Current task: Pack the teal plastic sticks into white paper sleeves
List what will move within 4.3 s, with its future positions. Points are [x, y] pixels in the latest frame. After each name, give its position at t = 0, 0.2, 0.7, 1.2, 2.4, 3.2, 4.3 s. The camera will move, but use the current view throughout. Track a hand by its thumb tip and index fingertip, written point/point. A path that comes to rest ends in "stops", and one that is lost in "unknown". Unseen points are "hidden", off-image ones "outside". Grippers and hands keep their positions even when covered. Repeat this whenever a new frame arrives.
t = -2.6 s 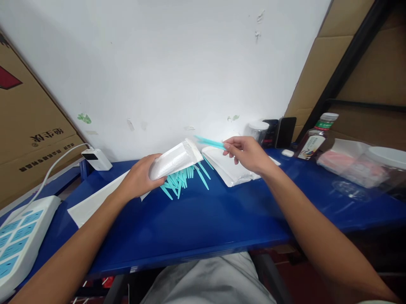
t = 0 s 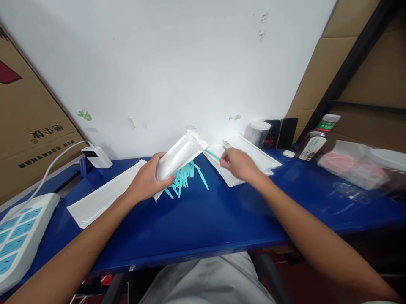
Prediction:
white padded sleeve: [177, 159] [178, 167] [182, 169] [151, 148] [180, 157] [183, 170] [165, 158]
small bunch of teal plastic sticks: [214, 156] [217, 143] [212, 163] hidden hidden hidden hidden
small bunch of teal plastic sticks: [202, 177] [202, 177] [202, 177] [202, 177] [202, 174] [213, 162] hidden
left hand: [176, 177]/[168, 155] [175, 181]/[172, 160] [174, 184]/[176, 161] [162, 163]/[142, 143] [176, 180]/[169, 155] [174, 185]/[176, 163] [170, 169]/[158, 151]
right hand: [221, 163]/[222, 165] [228, 153]/[232, 156] [221, 163]/[220, 166] [218, 143]/[215, 150] [207, 179]/[211, 180] [214, 163]/[216, 165] [188, 177]/[189, 167]

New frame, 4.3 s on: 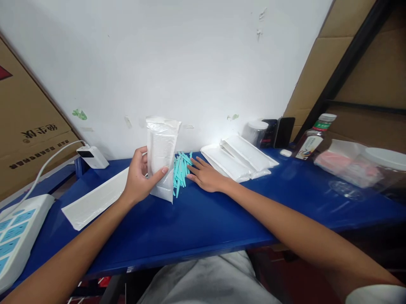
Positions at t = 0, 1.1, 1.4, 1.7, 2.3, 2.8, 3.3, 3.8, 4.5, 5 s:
white padded sleeve: [162, 158] [164, 159] [170, 164] [169, 175] [176, 179] [178, 179] [168, 157] [184, 157] [182, 159] [181, 160]
small bunch of teal plastic sticks: hidden [197, 170] [203, 155] [210, 139] [212, 169] [207, 159] [166, 119] hidden hidden hidden
left hand: [167, 169]/[154, 150] [172, 175]/[158, 150] [172, 182]/[167, 155] [169, 188]/[172, 159] [171, 193]/[178, 164] [177, 191]/[178, 162] [173, 171]/[170, 159] [172, 167]/[174, 176] [185, 183]/[184, 170] [184, 179]/[183, 173]
right hand: [186, 176]/[187, 167] [203, 173]/[207, 174] [212, 158]/[214, 165] [220, 144]/[225, 151] [215, 166]/[222, 172] [203, 163]/[197, 161] [213, 146]/[210, 149] [203, 160]/[204, 165] [190, 183]/[186, 174] [187, 185]/[183, 173]

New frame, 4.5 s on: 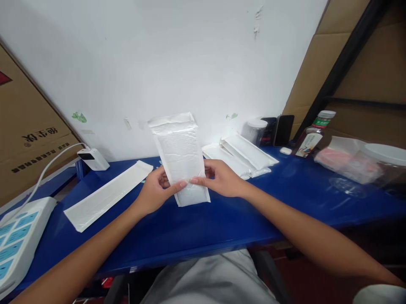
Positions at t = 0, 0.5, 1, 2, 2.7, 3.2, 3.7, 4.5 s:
white padded sleeve: [182, 160] [179, 160] [232, 154] [225, 156] stops
white padded sleeve: [108, 196] [108, 196] [108, 196] [112, 190] [123, 170] [124, 148] [125, 149] [154, 166]
small bunch of teal plastic sticks: [146, 208] [146, 208] [146, 208] [146, 208] [146, 208] [149, 192] [165, 191] [190, 151]
left hand: [186, 183]/[184, 170] [184, 179]/[183, 173] [164, 166]/[162, 163] [140, 183]/[131, 167] [141, 170]/[128, 147] [145, 160]/[121, 127] [144, 159]/[124, 128] [165, 176]/[161, 151]
right hand: [190, 183]/[186, 174] [188, 185]/[183, 173] [232, 155]/[237, 154] [202, 176]/[201, 181] [191, 177]/[196, 181] [149, 196]/[154, 191] [170, 195]/[175, 198] [202, 157]/[208, 165]

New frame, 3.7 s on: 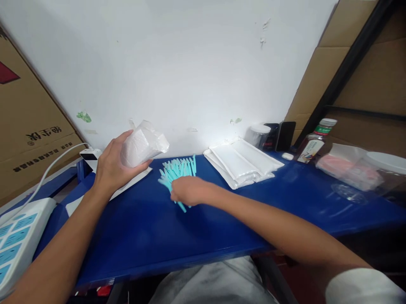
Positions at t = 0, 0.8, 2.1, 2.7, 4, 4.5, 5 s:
white padded sleeve: [138, 150] [166, 168] [137, 154] [169, 159] [162, 165] [179, 175] [184, 174]
small bunch of teal plastic sticks: [174, 194] [201, 154] hidden hidden hidden hidden hidden
small bunch of teal plastic sticks: hidden [211, 182] [211, 182] [202, 173] [205, 153] [208, 169] hidden
left hand: [151, 161]/[132, 130] [170, 178]/[166, 153] [145, 147]/[128, 139] [173, 169]/[157, 149] [162, 176]/[160, 156] [173, 184]/[179, 166] [179, 183]/[183, 164]
right hand: [175, 198]/[181, 201] [209, 160]/[215, 168] [203, 161]/[205, 169] [199, 167]/[202, 171] [214, 160]/[219, 164] [206, 172]/[209, 177] [200, 168]/[194, 170]

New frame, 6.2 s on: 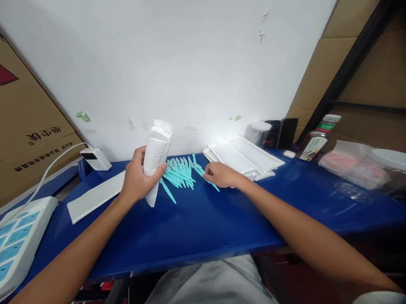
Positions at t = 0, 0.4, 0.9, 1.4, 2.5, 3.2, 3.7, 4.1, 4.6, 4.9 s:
white padded sleeve: [155, 158] [162, 166] [174, 176] [165, 160] [152, 156] [165, 168] [154, 157] [147, 156] [149, 155] [162, 160]
small bunch of teal plastic sticks: [203, 173] [211, 155] [202, 174] hidden hidden hidden hidden hidden hidden hidden
small bunch of teal plastic sticks: hidden hidden hidden hidden [189, 160] [198, 164] [166, 144] hidden hidden hidden
small bunch of teal plastic sticks: hidden hidden hidden hidden hidden hidden hidden [189, 170] [199, 164] [206, 146]
left hand: [165, 165]/[152, 149] [163, 176]/[162, 157] [172, 185]/[179, 167] [170, 171]/[161, 153] [159, 163]/[145, 148] [166, 179]/[168, 160] [161, 164]/[148, 149] [159, 161]/[144, 151] [158, 160]/[144, 150] [164, 171]/[156, 152]
right hand: [202, 178]/[213, 181] [215, 163]/[224, 165] [207, 177]/[211, 179] [203, 148]/[197, 151] [202, 165]/[204, 167] [209, 166]/[213, 168] [210, 148]/[203, 148] [190, 180]/[195, 179] [206, 171]/[212, 177] [214, 151]/[218, 156]

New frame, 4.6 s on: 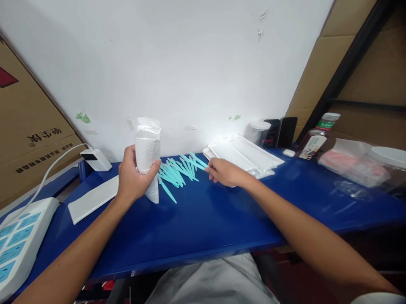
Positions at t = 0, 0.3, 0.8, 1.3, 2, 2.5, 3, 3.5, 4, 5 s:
white padded sleeve: [148, 155] [161, 160] [164, 168] [174, 177] [140, 156] [156, 157] [157, 157] [162, 166] [167, 160] [152, 159]
small bunch of teal plastic sticks: [199, 163] [205, 145] [200, 159] [209, 169] hidden hidden hidden hidden hidden hidden
small bunch of teal plastic sticks: hidden hidden hidden hidden hidden [192, 166] [197, 157] [197, 158] hidden hidden
left hand: [158, 160]/[143, 150] [163, 171]/[155, 152] [164, 178]/[166, 158] [173, 185]/[179, 168] [155, 158]/[137, 149] [169, 168]/[150, 146] [163, 168]/[151, 146] [162, 177]/[165, 154] [169, 173]/[162, 149] [163, 165]/[147, 147]
right hand: [205, 170]/[211, 176] [213, 150]/[217, 156] [208, 162]/[214, 166] [199, 175]/[198, 177] [188, 176]/[194, 174] [200, 174]/[200, 176] [209, 163]/[210, 166] [212, 162]/[214, 167] [205, 148]/[200, 150] [203, 176]/[210, 183]

